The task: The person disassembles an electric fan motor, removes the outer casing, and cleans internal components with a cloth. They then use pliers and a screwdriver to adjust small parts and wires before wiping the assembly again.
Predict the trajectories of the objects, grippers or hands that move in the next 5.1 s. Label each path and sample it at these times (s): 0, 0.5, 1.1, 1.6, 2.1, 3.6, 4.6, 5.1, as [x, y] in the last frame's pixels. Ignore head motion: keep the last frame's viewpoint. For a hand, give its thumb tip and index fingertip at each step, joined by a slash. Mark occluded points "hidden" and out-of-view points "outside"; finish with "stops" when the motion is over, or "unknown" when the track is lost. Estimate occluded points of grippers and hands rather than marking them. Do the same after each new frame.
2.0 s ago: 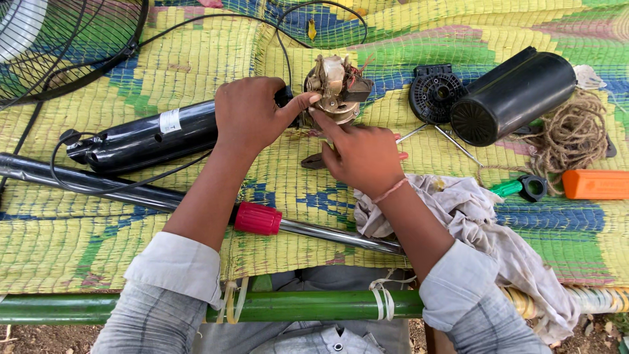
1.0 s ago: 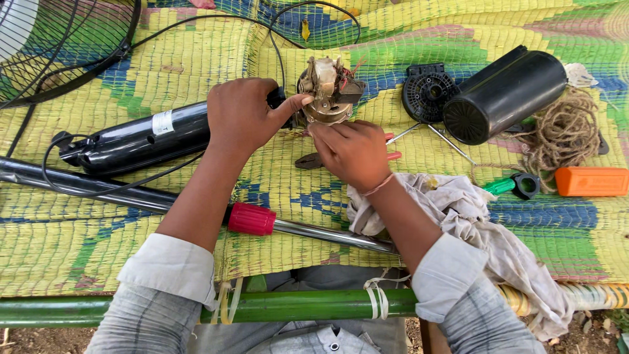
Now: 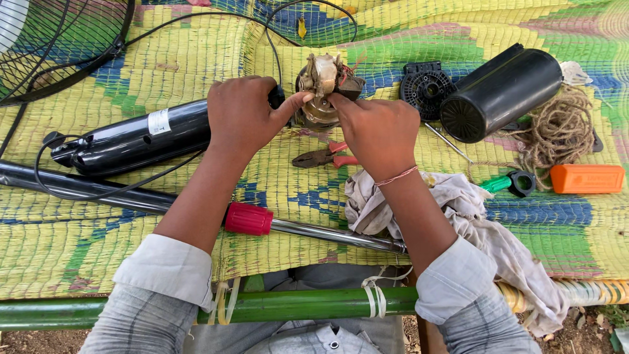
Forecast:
large dirty white cloth: [468, 220] [468, 220] [468, 220] [468, 220] [468, 220] [476, 223] [451, 211] [450, 211]
left hand: [311, 100]/[266, 110] [314, 102]/[268, 111] [314, 103]/[266, 114] [314, 104]/[266, 112] [316, 108]/[266, 115] [308, 101]/[265, 114] [310, 109]/[266, 116] [311, 122]/[267, 119]
right hand: [344, 109]/[334, 99] [357, 109]/[342, 100] [333, 123]/[335, 98] [339, 119]/[344, 111] [337, 129]/[337, 123] [350, 201]/[344, 187] [357, 127]/[349, 108] [345, 148]/[331, 134]

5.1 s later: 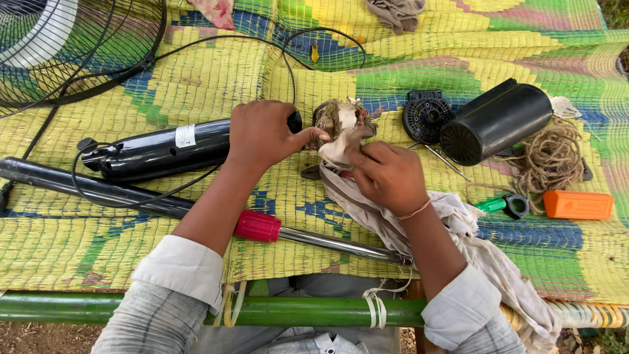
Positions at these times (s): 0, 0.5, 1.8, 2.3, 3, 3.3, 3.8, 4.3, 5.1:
left hand: [326, 137]/[284, 131] [322, 133]/[286, 130] [331, 150]/[285, 132] [333, 151]/[285, 135] [333, 155]/[284, 135] [332, 156]/[284, 136] [332, 153]/[287, 134] stops
right hand: [358, 162]/[346, 149] [339, 158]/[334, 116] [350, 146]/[367, 125] [355, 138]/[368, 135] [359, 140]/[368, 136] [365, 141]/[370, 134] [368, 143]/[373, 125] [359, 140]/[364, 127] [362, 137]/[367, 123]

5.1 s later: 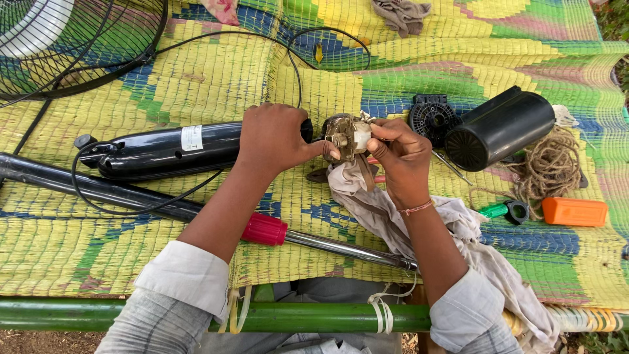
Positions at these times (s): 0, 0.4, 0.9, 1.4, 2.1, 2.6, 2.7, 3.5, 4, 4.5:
left hand: [336, 155]/[292, 137] [338, 161]/[291, 138] [338, 151]/[324, 117] [343, 152]/[340, 144] [335, 138]/[337, 134] [342, 155]/[342, 145] [342, 153]/[342, 146] [340, 140]/[342, 131] [341, 137]/[342, 135] [327, 115]/[327, 111]
right hand: [369, 142]/[374, 128] [354, 159]/[365, 132] [352, 164]/[361, 133] [352, 164]/[360, 134] stops

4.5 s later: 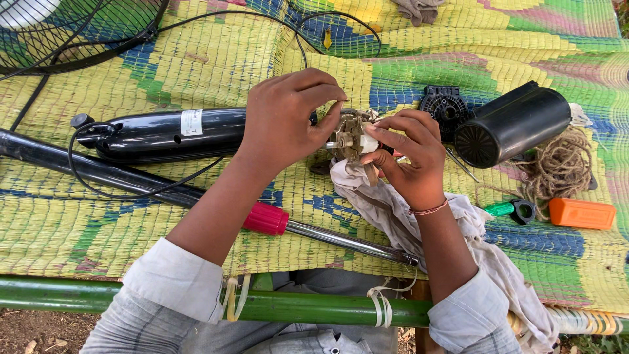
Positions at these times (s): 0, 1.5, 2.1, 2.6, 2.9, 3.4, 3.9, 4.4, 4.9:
large dirty white cloth: [470, 230] [470, 230] [470, 230] [469, 234] [486, 198] [449, 201] [470, 165] [466, 201] [443, 201]
left hand: [340, 105]/[341, 101] [297, 81]/[310, 74] [306, 158]/[309, 81] [301, 150]/[298, 126] [304, 153]/[303, 126] [301, 152]/[301, 126] [315, 145]/[312, 117] [312, 149]/[308, 120] [312, 150]/[308, 122]
right hand: [359, 160]/[369, 128] [364, 152]/[394, 111] [391, 157]/[408, 144] [390, 213]/[399, 203] [496, 177]/[501, 163] [407, 147]/[404, 111] [540, 108]/[559, 81] [394, 160]/[390, 124] [432, 121]/[442, 101]

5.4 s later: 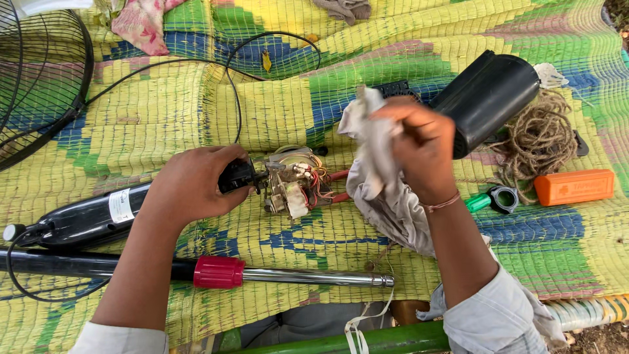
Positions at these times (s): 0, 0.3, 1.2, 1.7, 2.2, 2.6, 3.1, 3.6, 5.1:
large dirty white cloth: [397, 208] [423, 202] [410, 206] [381, 226] [406, 200] [418, 168] [403, 193] [398, 199] [363, 190]
left hand: [249, 192]/[243, 162] [247, 193]/[243, 162] [245, 192]/[245, 160] [246, 194]/[248, 162] [248, 194]/[249, 159] [249, 194]/[251, 160] [249, 194]/[251, 159] [248, 197]/[253, 160] [248, 198]/[256, 162]
right hand: [387, 141]/[374, 126] [349, 141]/[346, 127] [313, 160]/[314, 135] [335, 173]/[323, 134] [317, 178]/[313, 155] [497, 97]/[475, 78] [317, 191]/[302, 155] [314, 170]/[298, 150] [341, 238]/[326, 241]

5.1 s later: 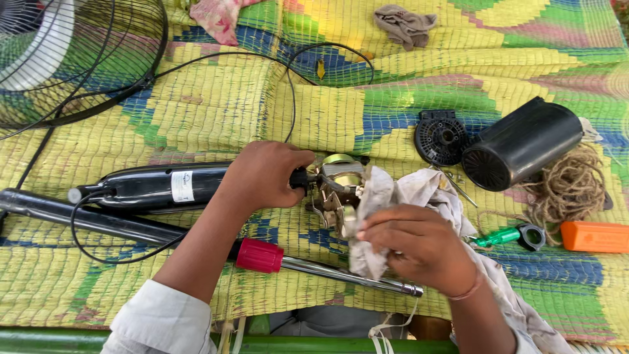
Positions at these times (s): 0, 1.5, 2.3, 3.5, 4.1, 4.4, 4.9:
fan motor on black neck housing: [206, 186] [185, 190] [186, 189] [191, 191] [144, 236] stops
large dirty white cloth: [432, 202] [395, 229] [405, 221] [498, 254] [267, 241] [264, 249] [105, 235]
left hand: [299, 191]/[311, 159] [298, 194]/[310, 165] [296, 194]/[309, 170] [303, 190]/[317, 157] [233, 217]/[235, 200] [295, 316]/[275, 229] [53, 248]/[90, 219]
right hand: [388, 245]/[379, 244] [350, 194]/[333, 172] [343, 178]/[345, 169] [507, 239]/[514, 219] [322, 210]/[235, 190] [373, 191]/[305, 161] [320, 321]/[302, 311]

